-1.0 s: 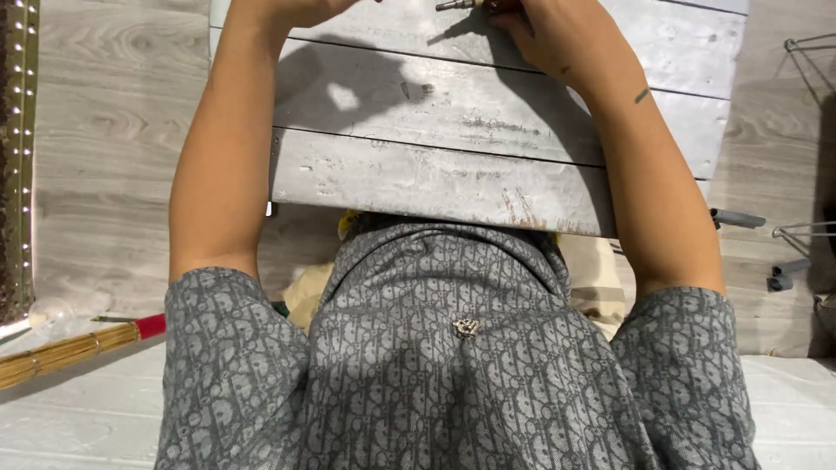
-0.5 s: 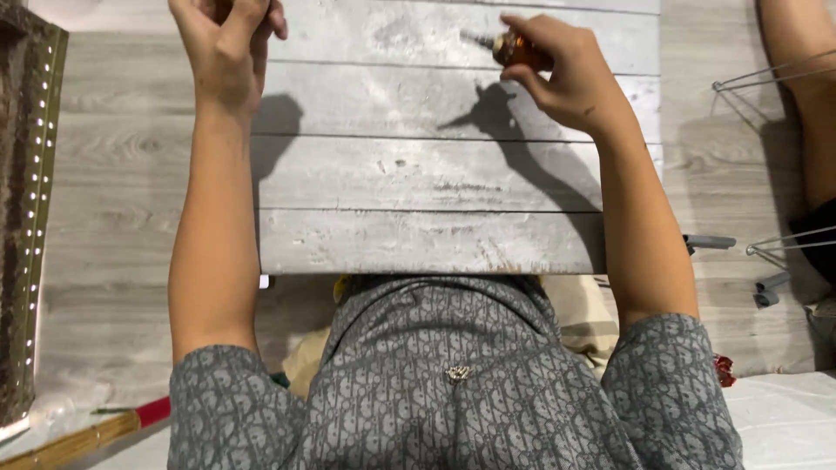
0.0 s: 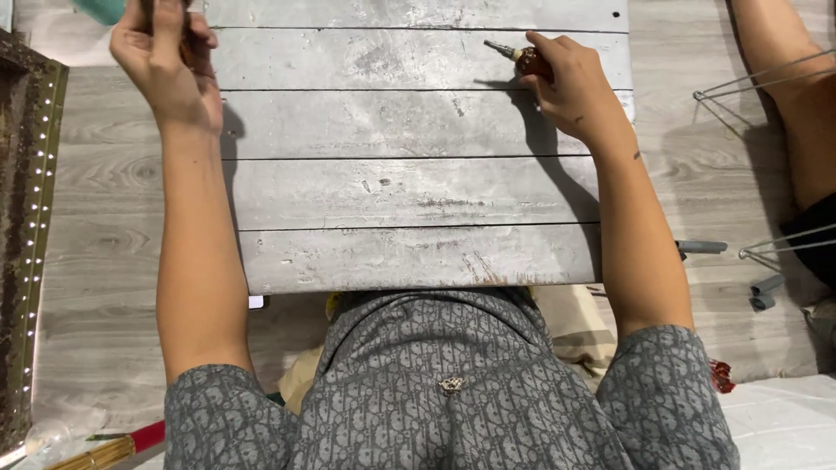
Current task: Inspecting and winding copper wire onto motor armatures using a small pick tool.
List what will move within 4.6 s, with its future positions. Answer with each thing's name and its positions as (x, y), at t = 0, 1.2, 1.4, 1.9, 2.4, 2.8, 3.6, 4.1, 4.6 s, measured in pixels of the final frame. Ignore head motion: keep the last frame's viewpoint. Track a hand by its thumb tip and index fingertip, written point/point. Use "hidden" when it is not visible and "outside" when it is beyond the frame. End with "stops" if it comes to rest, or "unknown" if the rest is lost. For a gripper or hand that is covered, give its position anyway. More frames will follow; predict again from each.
bright copper-wound armature: (534, 63) (629, 71) (594, 65) (606, 37) (594, 38) (576, 59) (578, 76) stops
dark steel-core armature: hidden (150, 32) (145, 38) (131, 28) (148, 42) (160, 45) (354, 80) (416, 155) (405, 141)
right hand: (527, 65)/(524, 35) (646, 70)/(613, 51) (585, 54)/(582, 47) (598, 21)/(597, 22) (576, 34)/(583, 25) (563, 61)/(592, 15) (396, 148)/(388, 154) (452, 142)/(440, 151) (437, 202)/(431, 202)

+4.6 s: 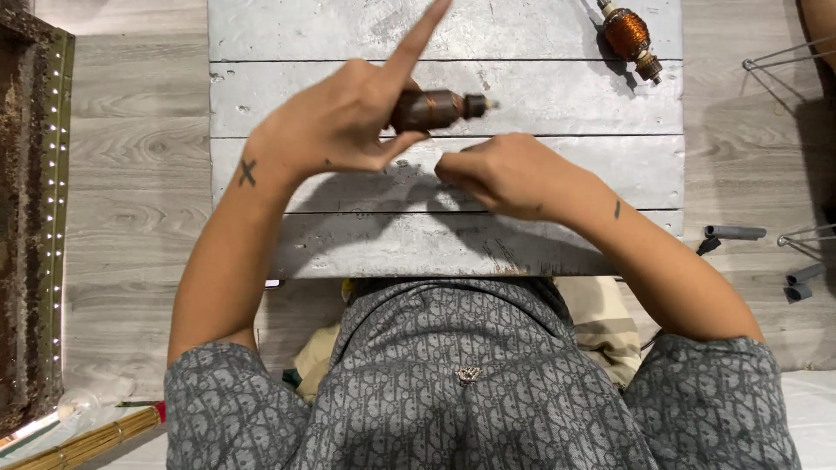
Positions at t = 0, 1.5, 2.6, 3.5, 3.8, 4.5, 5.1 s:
dark steel-core armature: (426, 110) (418, 75) (404, 66) (441, 126) (398, 62) (439, 114) (440, 113)
left hand: (414, 130)/(434, 3) (398, 98)/outside (395, 93)/outside (427, 127)/(434, 21) (402, 88)/outside (424, 117)/(428, 17) (444, 113)/(441, 25)
right hand: (459, 178)/(452, 178) (443, 134)/(443, 138) (442, 105)/(437, 104) (455, 81)/(446, 84) (444, 133)/(432, 138) (455, 77)/(449, 86) (463, 67)/(449, 69)

